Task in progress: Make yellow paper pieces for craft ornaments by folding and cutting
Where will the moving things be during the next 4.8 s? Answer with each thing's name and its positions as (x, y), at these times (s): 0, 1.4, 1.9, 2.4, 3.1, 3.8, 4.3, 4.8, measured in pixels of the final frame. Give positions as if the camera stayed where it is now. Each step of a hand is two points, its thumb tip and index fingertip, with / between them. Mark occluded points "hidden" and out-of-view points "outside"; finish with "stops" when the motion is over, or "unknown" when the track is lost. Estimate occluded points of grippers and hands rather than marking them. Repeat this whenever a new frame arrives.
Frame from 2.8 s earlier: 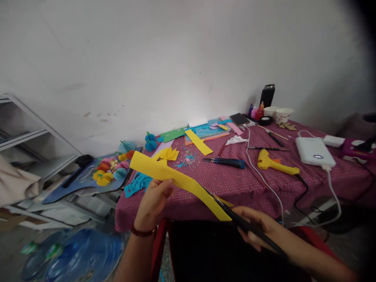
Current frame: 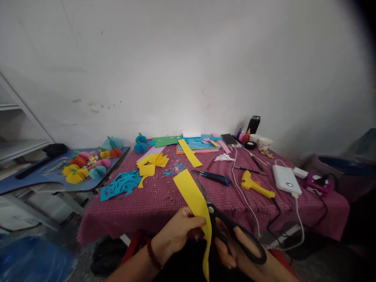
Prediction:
black-handled scissors: (222, 222) (220, 221) (224, 215) (217, 212) (222, 181) stops
yellow paper strip: (198, 207) (204, 225) (211, 232) (201, 218) (171, 205) (143, 192) (189, 211) (193, 219)
left hand: (209, 222)/(212, 221) (191, 188)/(190, 185) (200, 198)/(199, 196) (198, 196)/(198, 195) unknown
right hand: (234, 227)/(215, 236) (231, 233)/(207, 225) (234, 229)/(206, 212) (230, 221)/(207, 221) (234, 222)/(200, 238) (165, 235)/(138, 257) (189, 202)/(177, 189) (188, 204)/(180, 208)

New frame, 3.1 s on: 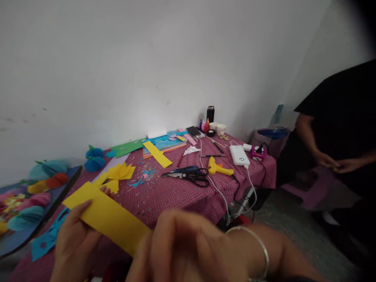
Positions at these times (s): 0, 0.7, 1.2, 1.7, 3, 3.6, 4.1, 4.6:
yellow paper strip: (135, 228) (89, 231) (152, 231) (163, 234) (167, 226) (167, 229) (171, 227) (156, 204)
right hand: (187, 237)/(159, 268) (121, 281)/outside (152, 220)/(139, 206) (152, 221)/(147, 227) (157, 217)/(152, 220) (156, 222)/(151, 223) (159, 237)/(157, 231) (173, 209)/(176, 212)

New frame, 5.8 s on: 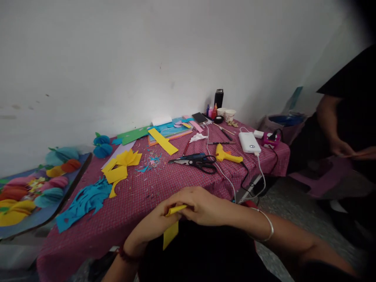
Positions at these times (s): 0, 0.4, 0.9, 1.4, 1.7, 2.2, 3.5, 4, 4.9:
black-handled scissors: (197, 164) (195, 163) (207, 170) (206, 192) (205, 211) (201, 211) (200, 167) stops
yellow paper strip: (172, 226) (172, 224) (156, 223) (156, 221) (165, 226) (169, 217) (159, 200) (157, 201) (178, 196)
left hand: (185, 214)/(190, 209) (180, 213)/(188, 209) (157, 200)/(170, 195) (159, 203)/(174, 196) (172, 211)/(180, 218) (175, 204)/(181, 221) (172, 211)/(170, 181) (167, 210)/(171, 190) (170, 212)/(179, 211)
right hand: (179, 212)/(164, 215) (203, 169)/(195, 161) (211, 182)/(197, 167) unknown

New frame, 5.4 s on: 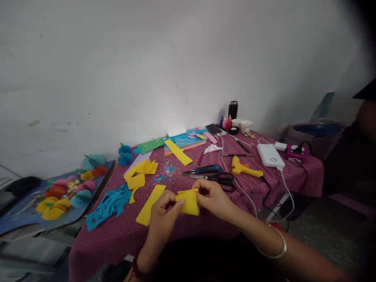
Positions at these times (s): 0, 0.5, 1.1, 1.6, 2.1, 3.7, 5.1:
black-handled scissors: (216, 179) (216, 179) (216, 179) (216, 179) (216, 179) (212, 183) (200, 202)
yellow paper strip: (187, 202) (188, 204) (188, 202) (192, 206) (190, 203) (166, 181) (175, 185)
left hand: (182, 199)/(178, 208) (184, 200)/(180, 206) (185, 198)/(180, 205) (187, 203)/(185, 213) (184, 201)/(183, 210) (164, 188)/(164, 184) (176, 189)/(173, 187)
right hand: (195, 195)/(193, 196) (192, 197)/(194, 199) (192, 196)/(198, 200) (196, 199)/(195, 195) (201, 205)/(202, 208) (217, 198)/(209, 185) (213, 203)/(196, 208)

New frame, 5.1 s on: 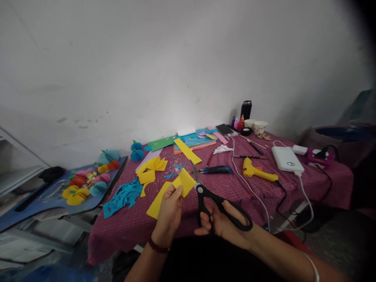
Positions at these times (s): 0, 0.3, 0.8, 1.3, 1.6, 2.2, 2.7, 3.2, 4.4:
black-handled scissors: (210, 201) (209, 200) (214, 188) (218, 186) (218, 186) (222, 187) stops
yellow paper strip: (184, 183) (184, 182) (168, 176) (159, 178) stops
short yellow paper strip: (157, 201) (157, 201) (157, 201) (160, 197) (160, 198) (182, 205) (201, 212) (204, 217) (183, 179)
left hand: (186, 186)/(183, 184) (185, 184)/(183, 181) (167, 179)/(164, 179) (161, 210)/(161, 203) (157, 219)/(161, 212) (176, 223)/(183, 219) (191, 221)/(195, 224) (190, 208)/(191, 215) (178, 183)/(177, 182)
right hand: (223, 202)/(205, 206) (221, 202)/(207, 208) (216, 194)/(209, 182) (226, 190)/(219, 184) (226, 191)/(220, 185) (191, 198)/(185, 209) (197, 210)/(194, 214) (201, 215)/(201, 221) (226, 189)/(218, 181)

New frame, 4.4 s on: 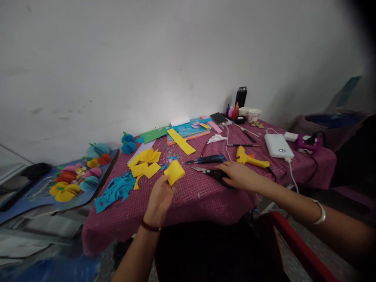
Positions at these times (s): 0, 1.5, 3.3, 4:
black-handled scissors: (214, 174) (214, 176) (218, 174) (199, 200)
short yellow paper strip: (174, 172) (185, 196) (169, 176) (158, 174)
left hand: (170, 175)/(169, 174) (201, 208)/(175, 172) (166, 175)/(166, 172) (156, 171)/(156, 170)
right hand: (219, 178)/(211, 170) (189, 193)/(183, 187) (225, 178)/(220, 172) (222, 208)/(199, 197)

